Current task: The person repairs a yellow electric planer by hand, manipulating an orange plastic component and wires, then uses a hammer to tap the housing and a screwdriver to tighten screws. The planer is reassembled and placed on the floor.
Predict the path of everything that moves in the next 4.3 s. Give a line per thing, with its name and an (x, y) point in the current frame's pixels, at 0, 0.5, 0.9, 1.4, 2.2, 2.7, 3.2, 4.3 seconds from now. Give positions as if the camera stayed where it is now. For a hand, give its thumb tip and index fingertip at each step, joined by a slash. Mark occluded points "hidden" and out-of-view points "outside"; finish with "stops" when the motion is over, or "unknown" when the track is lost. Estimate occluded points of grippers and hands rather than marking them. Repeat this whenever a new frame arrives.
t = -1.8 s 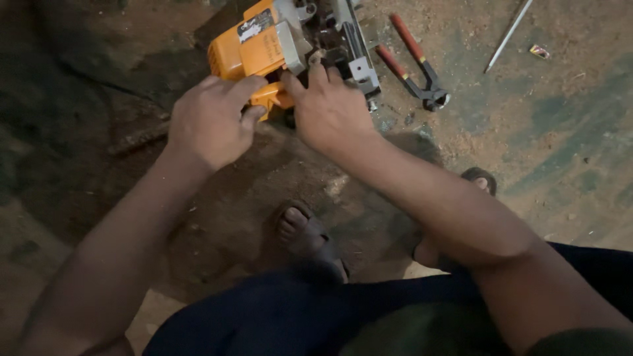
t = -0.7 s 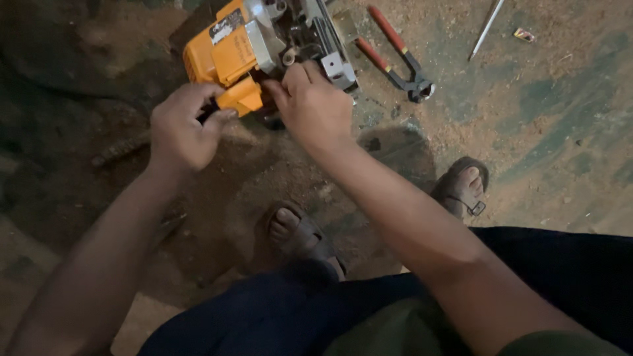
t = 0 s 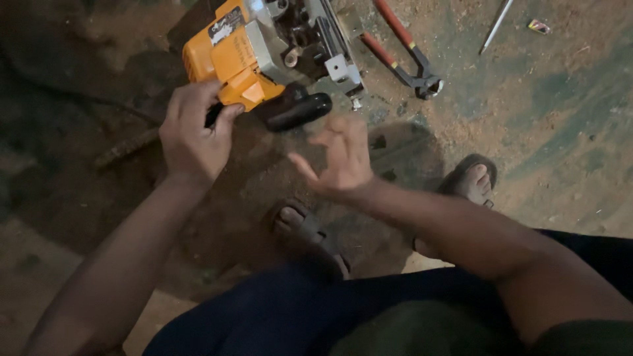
yellow electric planer: (265, 38) (265, 42) (267, 40) (263, 34) (265, 38) (261, 30) (230, 34) (201, 14)
orange plastic switch cover: (250, 91) (249, 98) (249, 97) (246, 94) (251, 97) (259, 88) (245, 94) (232, 71)
left hand: (236, 108)/(218, 86) (234, 110)/(227, 89) (237, 111)/(227, 92) (234, 109)/(216, 92) (237, 110)/(224, 95) (244, 103)/(229, 88) (231, 114)/(191, 94) (197, 94)/(195, 81)
right hand: (287, 153)/(311, 127) (295, 96)/(315, 88) (296, 97)/(317, 88) (293, 98)/(314, 85) (296, 100)/(319, 88) (283, 153)/(310, 140) (264, 102)/(239, 83) (258, 81)/(236, 59)

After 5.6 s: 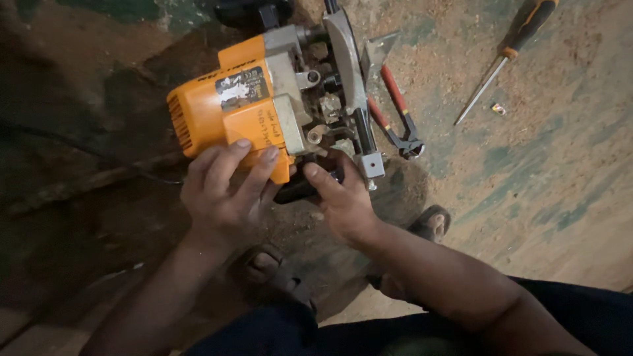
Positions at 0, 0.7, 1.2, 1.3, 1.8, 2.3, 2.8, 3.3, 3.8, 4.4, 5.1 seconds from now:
yellow electric planer: (279, 97) (280, 99) (300, 89) (310, 88) (367, 102) (320, 86) (317, 65) (308, 73) (310, 66) (292, 57) (299, 59)
orange plastic switch cover: (269, 170) (265, 166) (290, 160) (302, 160) (334, 163) (314, 141) (309, 138) (306, 142) (304, 139) (289, 135) (300, 136)
left hand: (282, 167)/(277, 146) (281, 160)/(278, 136) (286, 155)/(298, 129) (295, 157)/(315, 119) (317, 209)/(325, 110) (319, 165)/(274, 84) (312, 176)/(307, 120) (322, 167)/(304, 114) (326, 171)/(274, 84) (302, 185)/(248, 77) (311, 173)/(257, 84)
right hand: (314, 165)/(313, 150) (311, 166)/(317, 152) (317, 161)/(324, 150) (323, 160)/(328, 151) (390, 140)/(397, 101) (356, 165)/(393, 25) (332, 137)/(342, 79) (341, 137)/(352, 78) (338, 136)/(355, 37) (311, 164)/(324, 86) (319, 158)/(328, 135)

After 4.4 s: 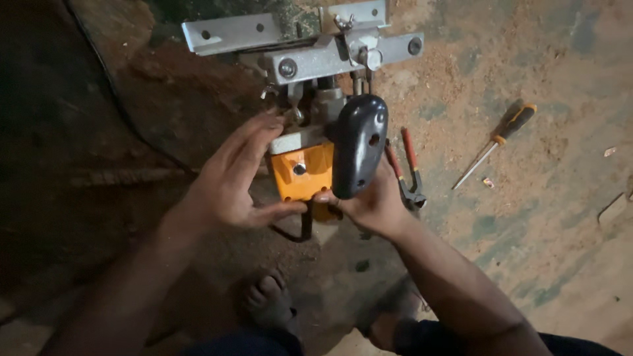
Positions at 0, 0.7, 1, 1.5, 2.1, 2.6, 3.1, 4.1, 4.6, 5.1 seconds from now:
yellow electric planer: (316, 117) (321, 118) (312, 126) (313, 115) (308, 113) (307, 123) (286, 135) (345, 145) (349, 146) (340, 139)
orange plastic switch cover: (303, 174) (311, 177) (300, 184) (298, 169) (293, 169) (323, 160) (321, 173) (371, 157) (371, 158) (356, 156)
wooden-handled hammer: (163, 175) (163, 175) (163, 175) (163, 175) (163, 175) (163, 175) (163, 175) (275, 218) (380, 277) (318, 232)
left hand: (305, 217)/(283, 126) (315, 207)/(288, 132) (324, 207)/(275, 122) (294, 183)/(280, 125) (293, 200)/(270, 112) (305, 192)/(281, 123) (312, 201)/(298, 143) (335, 193)/(349, 168) (360, 194)/(362, 137) (354, 150)/(348, 134)
right hand: (316, 202)/(337, 141) (323, 198)/(333, 180) (312, 201)/(326, 188) (309, 199)/(326, 182) (307, 191)/(321, 165) (339, 182)/(344, 141) (336, 195)/(323, 148) (278, 215)/(274, 218) (401, 246)/(400, 239) (347, 224)/(324, 235)

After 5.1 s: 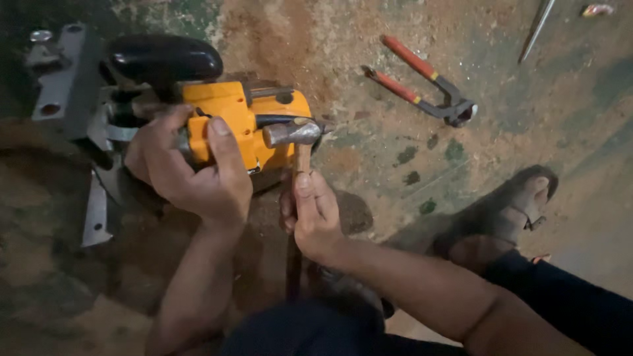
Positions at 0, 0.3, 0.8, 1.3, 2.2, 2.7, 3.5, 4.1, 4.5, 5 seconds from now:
yellow electric planer: (178, 119) (184, 120) (165, 126) (166, 119) (174, 106) (173, 106) (164, 107) (164, 111) (167, 117) (163, 126)
wooden-handled hammer: (300, 193) (305, 194) (306, 190) (311, 189) (333, 179) (296, 197) (310, 186) (321, 185) (316, 216) (321, 222)
left hand: (214, 116)/(187, 106) (222, 113)/(197, 106) (209, 111)/(160, 92) (211, 112)/(163, 94) (204, 101)/(185, 95) (208, 105)/(190, 93) (207, 102)/(191, 93) (203, 100)/(180, 88) (211, 99)/(185, 89) (206, 113)/(187, 102)
right hand: (307, 179)/(294, 198) (303, 172)/(297, 191) (303, 175)/(297, 187) (307, 170)/(300, 183) (343, 127)/(346, 83) (292, 150)/(293, 111) (306, 138)/(312, 98) (321, 152)/(329, 106) (318, 190)/(329, 147) (335, 183)/(358, 140)

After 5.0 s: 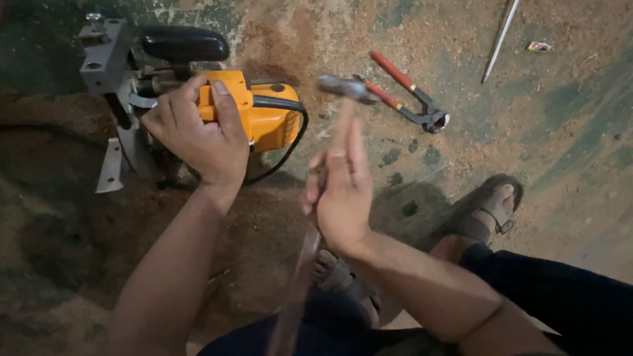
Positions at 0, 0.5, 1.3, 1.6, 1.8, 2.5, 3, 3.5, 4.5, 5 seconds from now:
yellow electric planer: (183, 94) (181, 90) (167, 82) (154, 94) (156, 91) (188, 74) (173, 81) (168, 107) (214, 108) (233, 112)
orange plastic switch cover: (226, 97) (225, 96) (212, 90) (205, 96) (204, 96) (222, 71) (214, 70) (181, 118) (267, 144) (273, 145)
wooden-handled hammer: (321, 193) (311, 196) (330, 177) (294, 181) (289, 177) (392, 146) (385, 102) stops
black and yellow screwdriver: (511, 14) (511, 14) (511, 14) (511, 14) (511, 14) (511, 14) (511, 14) (511, 14) outside (312, 54)
left hand: (220, 84)/(205, 75) (217, 83)/(203, 75) (240, 101)/(189, 81) (234, 109)/(190, 88) (234, 109)/(187, 87) (262, 103)/(162, 81) (231, 106)/(161, 47) (215, 124)/(176, 79) (226, 166)/(230, 130) (258, 202)/(254, 199)
right hand: (334, 151)/(354, 117) (298, 165)/(305, 123) (335, 135)/(348, 97) (295, 133)/(302, 94) (284, 122)/(287, 82) (381, 117)/(391, 89) (353, 142)/(343, 128) (374, 109)/(373, 99) (435, 0)/outside (457, 62)/(436, 71)

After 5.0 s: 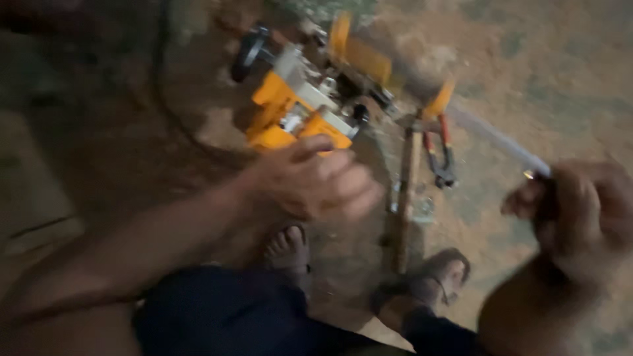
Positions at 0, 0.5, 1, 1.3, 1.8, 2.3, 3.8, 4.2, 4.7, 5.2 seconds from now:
black and yellow screwdriver: (450, 107) (396, 184) (385, 173) (390, 167) (380, 190) (379, 180) (450, 202) stops
left hand: (362, 176)/(375, 172) (400, 207)/(395, 198) (369, 191)/(372, 160) (363, 180)/(370, 149) (355, 204)/(364, 184) (342, 197)/(344, 175) (244, 46)/(287, 58) (288, 105)/(296, 105) (336, 164)/(355, 153) (323, 165)/(329, 175)
right hand: (571, 182)/(542, 178) (483, 137)/(464, 154) (481, 164)/(468, 152) (416, 186)/(397, 160) (392, 197)/(375, 186) (384, 188)/(379, 177) (347, 196)/(354, 180) (360, 178)/(365, 169) (345, 184)/(351, 167) (342, 197)/(342, 194)

